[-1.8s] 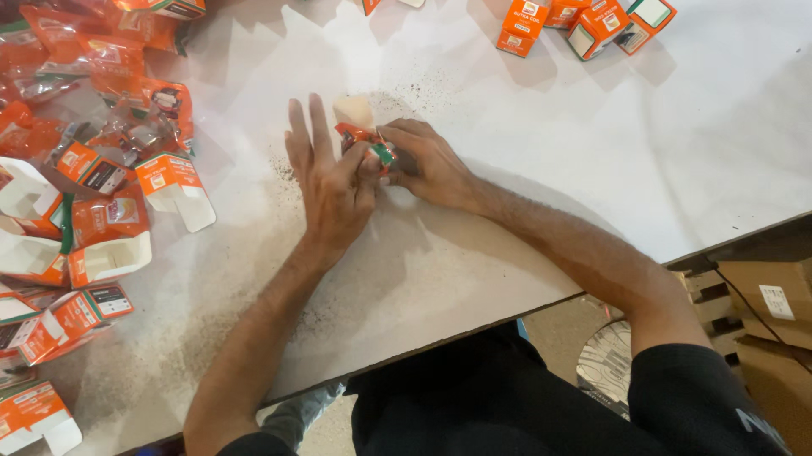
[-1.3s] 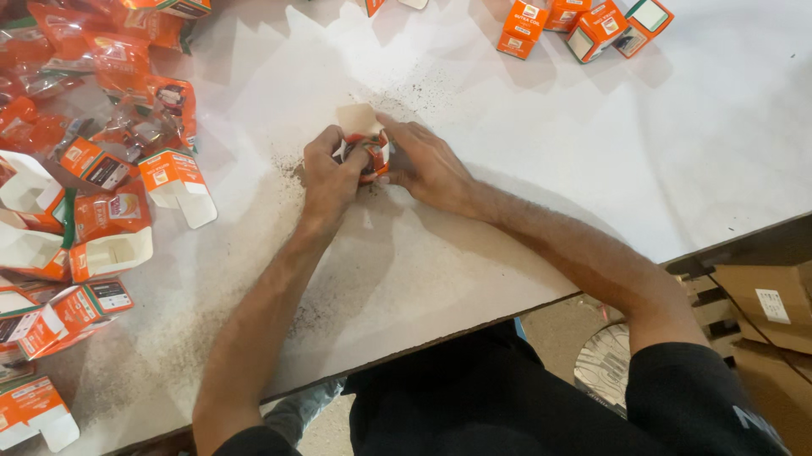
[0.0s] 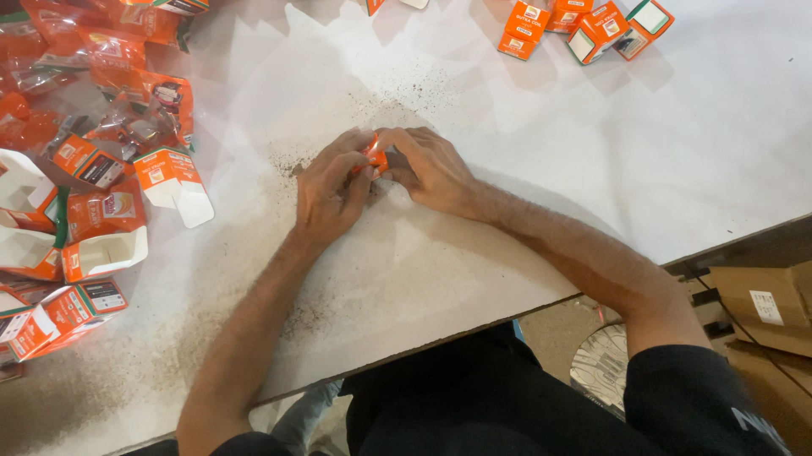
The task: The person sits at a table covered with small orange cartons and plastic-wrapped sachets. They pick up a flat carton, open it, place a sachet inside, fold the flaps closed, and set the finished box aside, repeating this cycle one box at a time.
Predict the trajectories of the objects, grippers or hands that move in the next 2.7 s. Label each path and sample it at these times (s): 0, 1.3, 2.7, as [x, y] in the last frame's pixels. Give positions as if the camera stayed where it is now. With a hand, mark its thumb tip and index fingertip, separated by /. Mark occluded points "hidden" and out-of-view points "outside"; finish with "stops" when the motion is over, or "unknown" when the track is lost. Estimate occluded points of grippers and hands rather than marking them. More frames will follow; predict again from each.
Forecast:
small orange carton: [377, 156] [492, 16] [492, 16]
small orange carton: [170, 181] [365, 164] [363, 161]
orange plastic sachet: [166, 101] [253, 120] [359, 157]
left hand: [371, 167]/[367, 158] [240, 146]/[242, 114] [367, 169]/[363, 147]
right hand: [388, 175]/[376, 141] [374, 194]/[365, 144] [376, 194]/[370, 151]

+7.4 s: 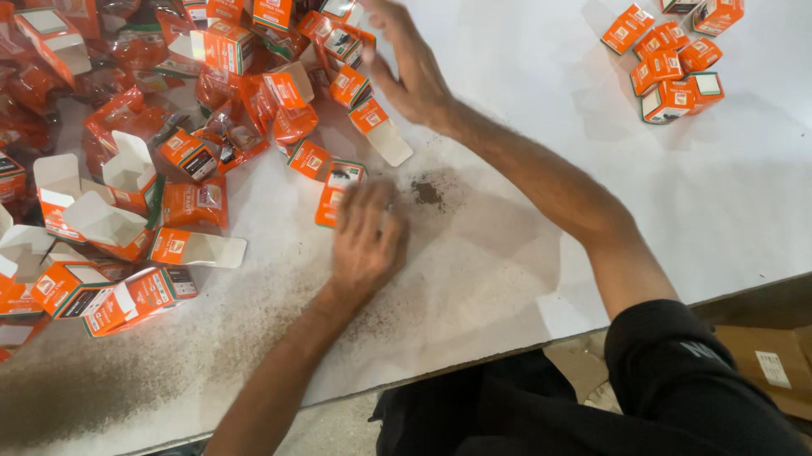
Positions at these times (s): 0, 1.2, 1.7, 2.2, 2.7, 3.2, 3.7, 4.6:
small orange carton: hidden [418, 182] [435, 182] [435, 179] [421, 178] [424, 181] [432, 186] [547, 46]
small orange carton: [374, 125] [374, 125] [374, 125] [374, 125] [374, 125] [374, 125] [374, 125] [406, 136]
small orange carton: [339, 193] hidden [321, 152] stops
orange plastic sachet: hidden [295, 106] [371, 178] [397, 180] [399, 183] [404, 191] hidden hidden
left hand: [401, 213]/[397, 201] [322, 133]/[309, 95] [372, 191]/[363, 173] [407, 194]/[407, 178] [401, 179]/[388, 169] [387, 183]/[390, 186] [416, 209]/[413, 187] [398, 112]/[392, 107]
right hand: [354, 40]/outside [404, 207]/[398, 161] [415, 213]/[413, 170] [417, 211]/[413, 172] [423, 208]/[424, 162] [420, 215]/[414, 183] [426, 211]/[428, 173] [429, 178]/[457, 108]

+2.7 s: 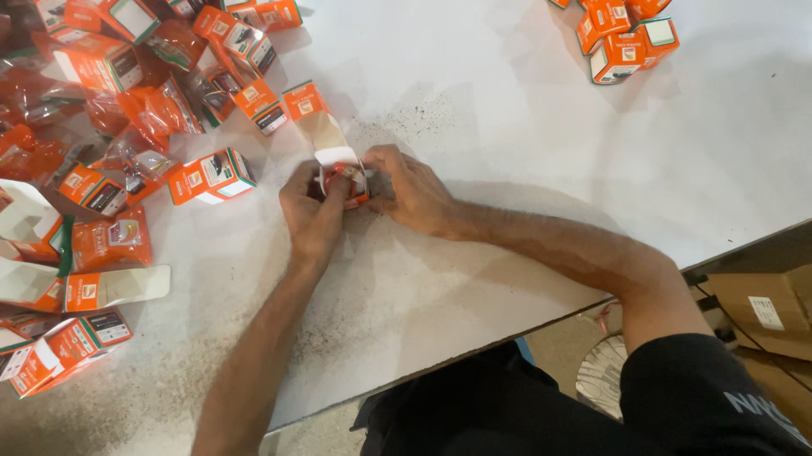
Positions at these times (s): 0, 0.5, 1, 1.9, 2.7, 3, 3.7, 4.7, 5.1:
small orange carton: [345, 181] [343, 179] [345, 181] outside stops
small orange carton: [310, 110] [310, 110] [310, 110] [342, 127] [363, 159] [376, 160] [355, 165] [352, 165] [358, 168]
orange plastic sachet: [216, 91] [216, 91] [216, 91] [216, 91] [204, 64] [354, 158] [355, 163] hidden hidden
left hand: [342, 176]/[327, 167] [329, 182]/[332, 185] [358, 208]/[348, 187] [328, 103]/[320, 99] [228, 91]/[211, 66] [348, 182]/[350, 155] [353, 173]/[352, 154] [344, 155]/[339, 132] [353, 174]/[347, 164]
right hand: [371, 204]/[363, 155] [368, 212]/[353, 180] [375, 206]/[370, 167] [371, 172]/[384, 93] [369, 190]/[364, 135] [369, 190]/[362, 145] [367, 193]/[362, 142] [369, 189]/[363, 160] [371, 187]/[365, 146]

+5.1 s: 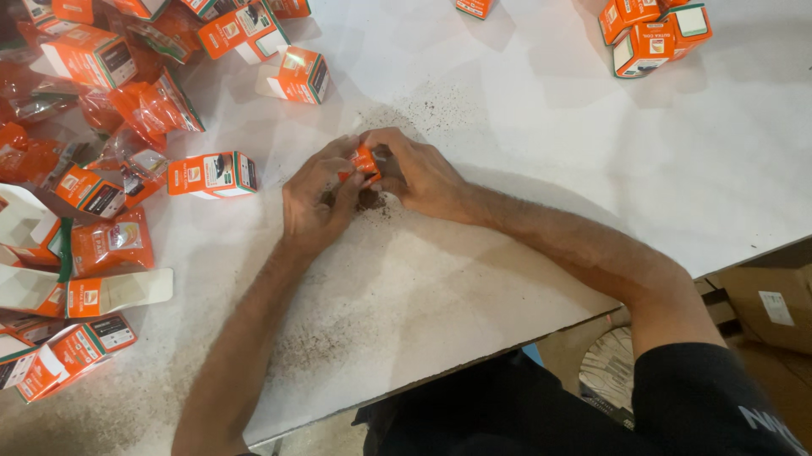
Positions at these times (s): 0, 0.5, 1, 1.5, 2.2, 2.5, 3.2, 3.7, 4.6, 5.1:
small orange carton: [363, 165] [408, 86] [457, 12] stops
small orange carton: [299, 75] [299, 75] [370, 133] [382, 149] [361, 150] [359, 154] [368, 154] [375, 132] [444, 37] [444, 37]
small orange carton: [212, 175] [212, 175] [212, 175] [212, 175] [212, 175] [212, 175] [212, 175] [212, 175] [362, 160] [370, 159]
orange plastic sachet: [159, 108] [159, 108] [137, 100] [337, 159] [351, 145] [357, 150] hidden hidden hidden hidden
orange plastic sachet: [136, 165] [136, 165] [136, 165] [136, 165] [136, 165] [136, 165] [136, 165] [136, 165] [233, 156] [352, 162]
left hand: [358, 172]/[351, 161] [325, 115]/[293, 84] [176, 110]/[179, 61] [325, 163]/[335, 145] [358, 144]/[335, 124] [344, 151]/[353, 144] [366, 170]/[359, 150] [327, 177]/[323, 141] [250, 170]/[233, 151] [365, 179]/[351, 151]
right hand: [376, 184]/[370, 141] [399, 133]/[405, 88] [371, 159]/[376, 106] [373, 179]/[367, 131] [372, 180]/[371, 123] [382, 175]/[361, 138] [382, 174]/[384, 134] [390, 153]/[384, 123] [365, 183]/[362, 136] [360, 191]/[360, 146]

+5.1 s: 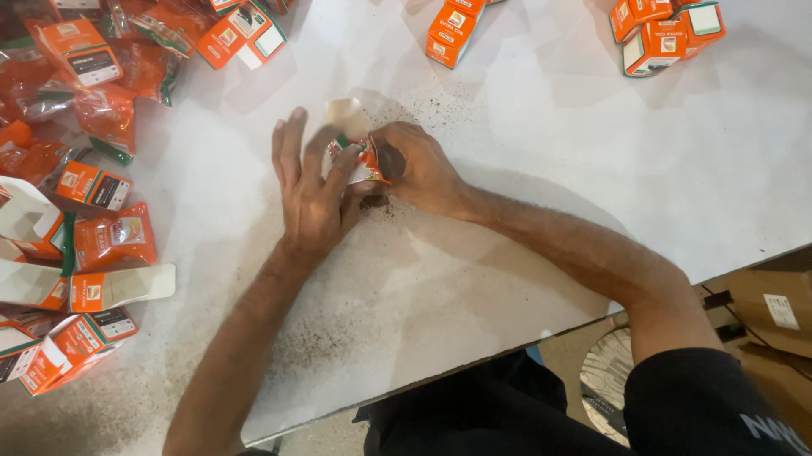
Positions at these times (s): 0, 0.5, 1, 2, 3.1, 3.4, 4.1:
small orange carton: [372, 157] [361, 155] [359, 155] [369, 163] [543, 11] stops
small orange carton: hidden hidden [327, 33] [327, 33] [359, 53] [355, 122] [376, 150]
orange plastic sachet: [150, 72] [150, 72] [150, 72] [150, 72] [150, 72] [203, 97] [341, 161]
left hand: [367, 176]/[354, 148] [348, 152]/[322, 117] [353, 142]/[349, 137] [368, 177]/[365, 147] [353, 78]/[345, 30] [196, 68]/[184, 23] [341, 176]/[339, 173]
right hand: [363, 188]/[364, 143] [361, 189]/[361, 128] [371, 186]/[366, 126] [382, 176]/[376, 143] [401, 92]/[407, 73] [352, 158]/[360, 101] [373, 175]/[360, 129]

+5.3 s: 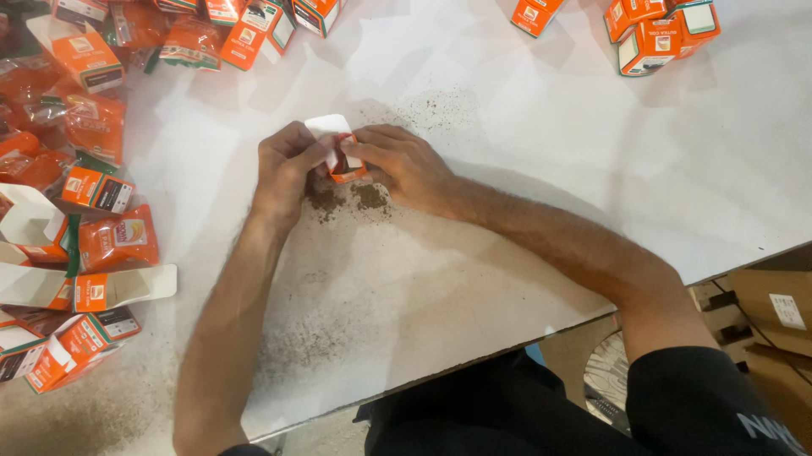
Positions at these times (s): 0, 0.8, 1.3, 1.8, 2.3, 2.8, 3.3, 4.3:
small orange carton: [340, 155] [353, 162] [437, 30] stops
small orange carton: [258, 34] [258, 34] [266, 24] [357, 117] [363, 147] [365, 151] [347, 148] [352, 158]
orange plastic sachet: [192, 43] [192, 43] [192, 43] [211, 25] [292, 141] [347, 153] [348, 151] hidden
left hand: [326, 136]/[324, 143] [360, 183]/[350, 171] [250, 38]/[255, 2] [226, 26]/outside [308, 157]/[281, 143] [362, 170]/[345, 145] [345, 147]/[326, 112] [350, 158]/[353, 130]
right hand: [364, 178]/[346, 146] [370, 178]/[356, 146] [391, 128]/[399, 58] [370, 154]/[368, 99] [365, 184]/[360, 135] [369, 180]/[365, 127] [361, 182]/[351, 122] [363, 181]/[364, 142]

